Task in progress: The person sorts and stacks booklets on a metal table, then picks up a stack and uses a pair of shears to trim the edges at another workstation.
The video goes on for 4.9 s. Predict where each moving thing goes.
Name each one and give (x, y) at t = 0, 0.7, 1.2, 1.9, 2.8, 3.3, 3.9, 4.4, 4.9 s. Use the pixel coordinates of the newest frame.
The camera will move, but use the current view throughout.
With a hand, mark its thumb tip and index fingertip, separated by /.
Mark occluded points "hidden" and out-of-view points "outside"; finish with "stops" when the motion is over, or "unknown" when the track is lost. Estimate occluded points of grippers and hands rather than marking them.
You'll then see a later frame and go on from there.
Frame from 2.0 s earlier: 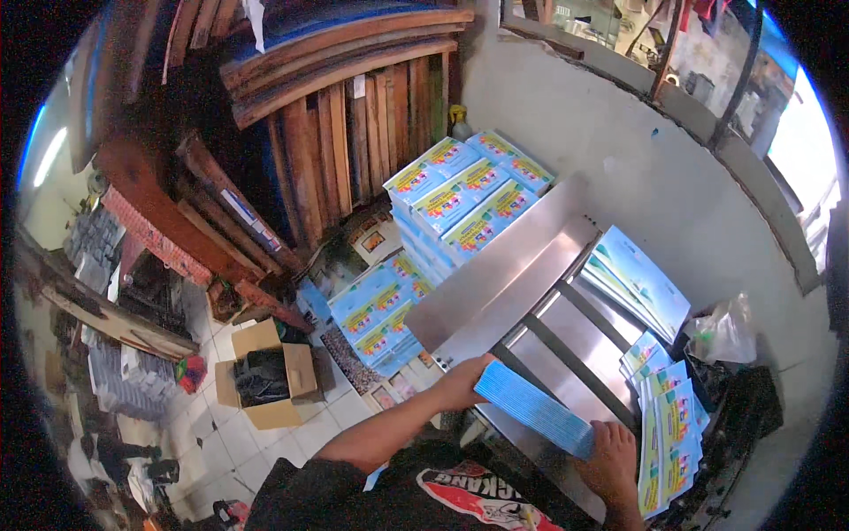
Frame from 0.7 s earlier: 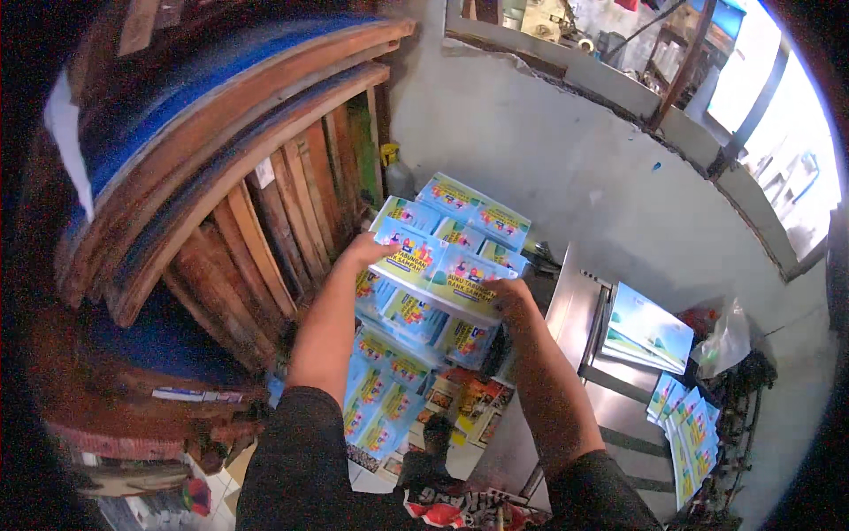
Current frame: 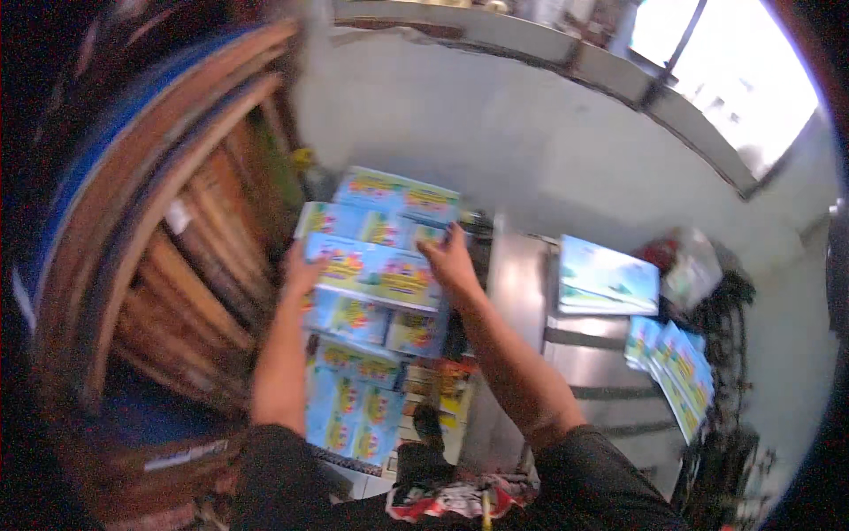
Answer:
stack of blue booklets: (373, 272) (410, 291) (410, 291) (410, 291) (410, 291) (410, 291) (410, 291) (410, 291) hidden
stack of blue booklets: (674, 369) (665, 365) (653, 360) (655, 370) (601, 415) (618, 397) (609, 427) (602, 405) (574, 432)
left hand: (339, 254)/(317, 236) (404, 288)/(400, 256) (655, 458)/(662, 432) (653, 438)/(657, 414) (564, 452)/(538, 388) (592, 426)/(590, 393) (588, 453)/(567, 402) (564, 434)/(550, 407) (556, 424)/(554, 393)
right hand: (435, 244)/(466, 224) (686, 373)/(700, 354) (669, 336)/(679, 325) (686, 380)/(688, 354) (620, 420)/(622, 404) (690, 380)/(671, 361) (642, 450)/(661, 411) (642, 440)/(658, 410) (610, 473)/(623, 453)

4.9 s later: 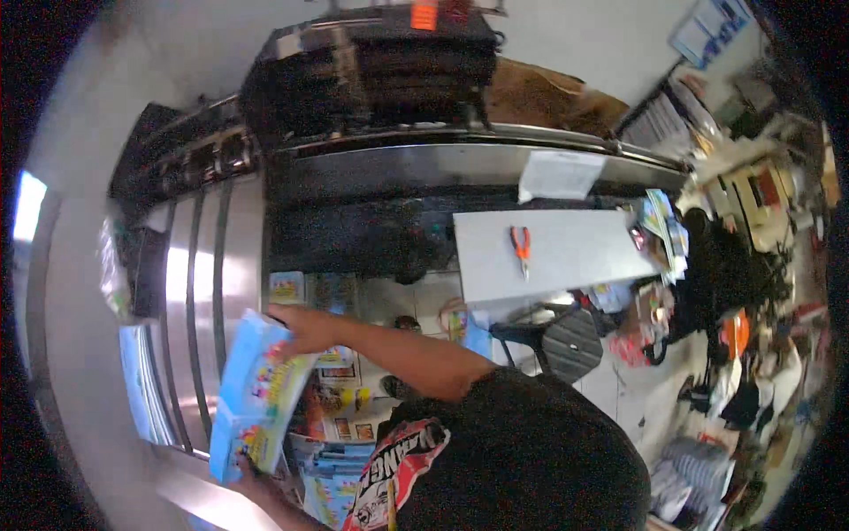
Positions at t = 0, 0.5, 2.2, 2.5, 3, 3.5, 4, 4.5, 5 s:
stack of blue booklets: (259, 394) (463, 348) (565, 255) (560, 284) (543, 318) (577, 274) (581, 263) stops
orange-handled needle-nose pliers: (521, 250) (521, 250) (521, 250) (521, 250) (520, 263) (610, 236) (626, 268) (623, 268) (615, 277)
left hand: (240, 448)/(223, 443) (367, 338)/(371, 327) (567, 266)/(558, 254) (561, 307)/(552, 295) (549, 348)/(538, 343) (577, 289)/(567, 279) (579, 283)/(575, 248) (579, 281)/(581, 248) (577, 280)/(581, 251)
right hand: (276, 360)/(267, 321) (515, 338)/(511, 317) (563, 380)/(557, 381) (606, 350)/(602, 349) (524, 257)/(508, 250) (614, 241)/(611, 241) (631, 280)/(633, 269) (631, 283)/(631, 272) (621, 291)/(610, 284)

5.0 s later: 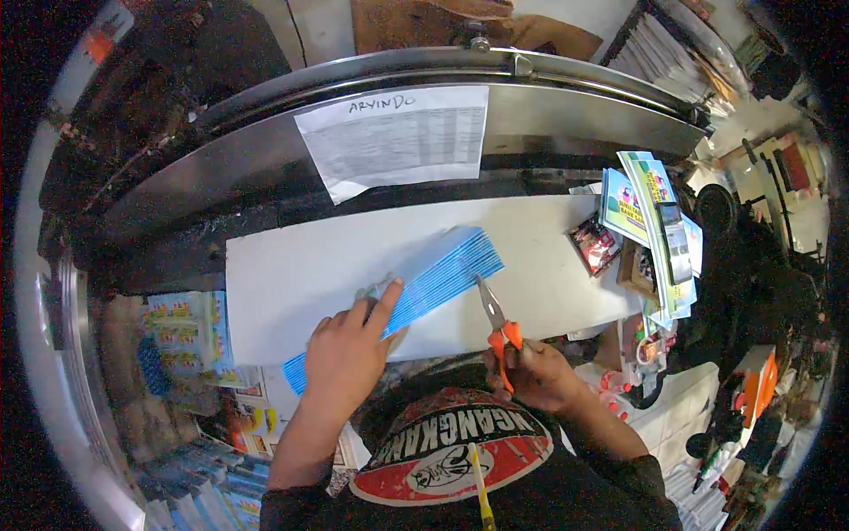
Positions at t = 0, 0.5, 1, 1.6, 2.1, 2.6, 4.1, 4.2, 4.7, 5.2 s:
orange-handled needle-nose pliers: (501, 329) (497, 337) (518, 295) (485, 332) (515, 310) (517, 312) (504, 315) (503, 312) (513, 304) (505, 319)
left hand: (395, 336)/(394, 280) (394, 328)/(389, 273) (394, 330)/(399, 278) (394, 327)/(399, 275) (396, 334)/(409, 283) (395, 334)/(410, 285) (397, 333)/(411, 286) (397, 332)/(411, 285) (395, 332)/(405, 284) (405, 338)/(400, 279)
right hand: (504, 364)/(497, 338) (511, 365)/(505, 342) (537, 327)/(538, 305) (514, 351)/(505, 328) (530, 349)/(533, 321) (528, 349)/(532, 322) (519, 354)/(521, 325) (513, 357)/(515, 324) (522, 349)/(522, 320) (515, 358)/(518, 330)

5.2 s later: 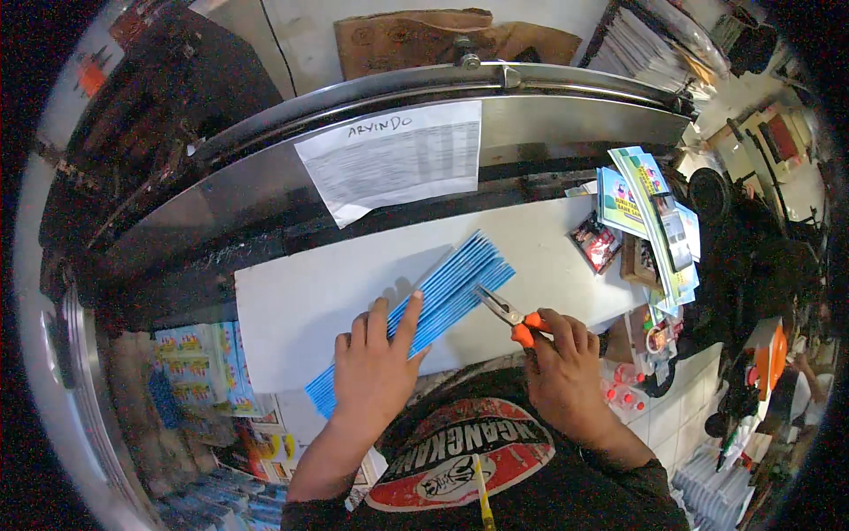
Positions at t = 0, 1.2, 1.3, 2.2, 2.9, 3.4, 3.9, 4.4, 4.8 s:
orange-handled needle-nose pliers: (519, 324) (521, 325) (515, 330) (518, 325) (507, 337) (508, 333) (510, 324) (525, 342) (539, 310)
left hand: (423, 352)/(415, 296) (418, 354)/(439, 314) (417, 354)/(439, 312) (417, 353)/(441, 315) (408, 352)/(435, 315) (401, 346)/(434, 312) (414, 348)/(433, 311) (403, 349)/(432, 311) (416, 344)/(436, 309)
right hand: (532, 361)/(532, 333) (534, 365)/(534, 336) (530, 369)/(530, 340) (530, 368)/(530, 336) (509, 364)/(512, 368) (520, 343)/(507, 357) (502, 356)/(514, 337) (564, 342)/(514, 377) (556, 344)/(553, 319)

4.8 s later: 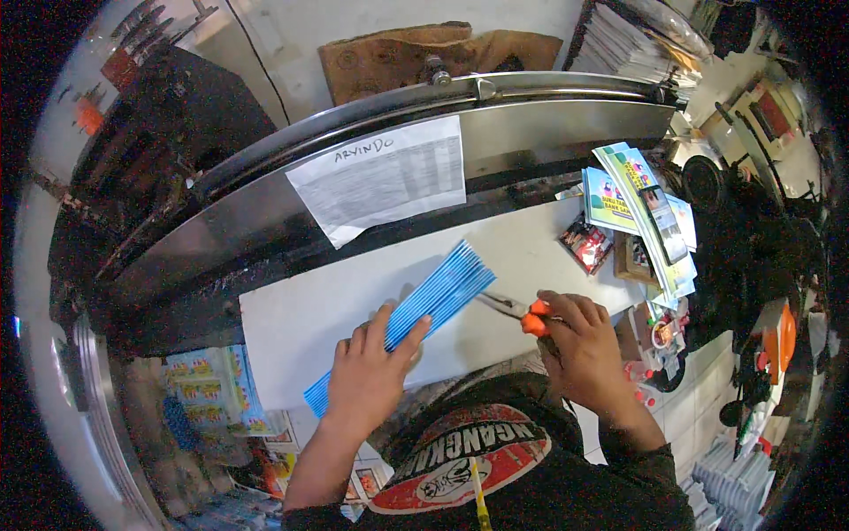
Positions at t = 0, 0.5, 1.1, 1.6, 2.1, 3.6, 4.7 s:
orange-handled needle-nose pliers: (527, 315) (512, 300) (512, 302) (512, 310) (507, 318) (530, 272) (523, 269)
left hand: (410, 356)/(426, 321) (409, 361)/(423, 324) (411, 357)/(425, 323) (411, 358)/(427, 327) (413, 363)/(428, 326) (410, 359)/(403, 302) (404, 349)/(407, 303)
right hand: (546, 347)/(541, 322) (545, 330)/(537, 309) (537, 328)/(532, 307) (530, 344)/(528, 316) (515, 352)/(521, 331) (528, 297)/(537, 274) (461, 295)/(454, 283)

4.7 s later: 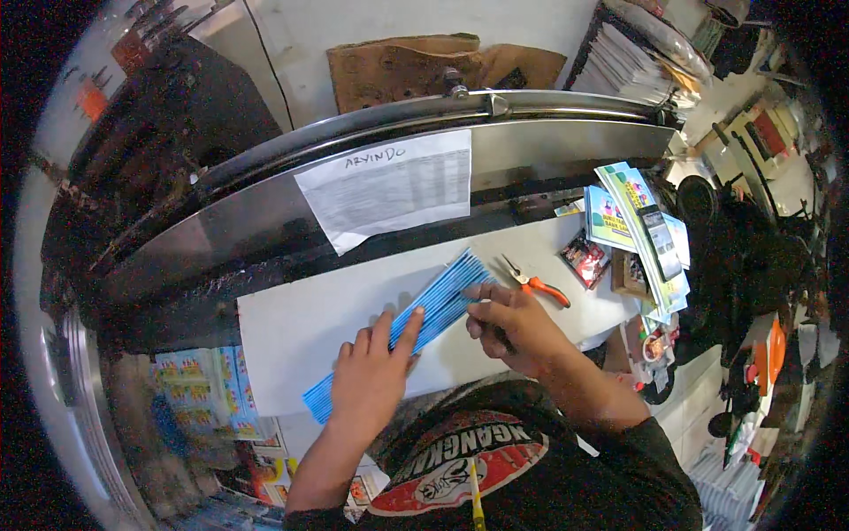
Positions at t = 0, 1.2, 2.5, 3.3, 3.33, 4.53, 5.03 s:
stack of blue booklets: (399, 332) (398, 328) (400, 334) (398, 335) (398, 335) (391, 344) (391, 349)
orange-handled needle-nose pliers: (531, 283) (502, 315) (546, 273) (542, 288) (542, 288) (533, 290) (520, 289)
left hand: (409, 358)/(415, 313) (406, 360)/(418, 314) (413, 365)/(421, 320) (410, 363)/(419, 317) (410, 362)/(419, 316) (394, 378)/(398, 315) (390, 375)/(382, 331)
right hand: (471, 307)/(462, 295) (513, 345)/(518, 322) (536, 300)/(554, 285) (462, 319)/(468, 289) (461, 320)/(467, 290) (534, 326)/(548, 285) (534, 324)/(533, 302)

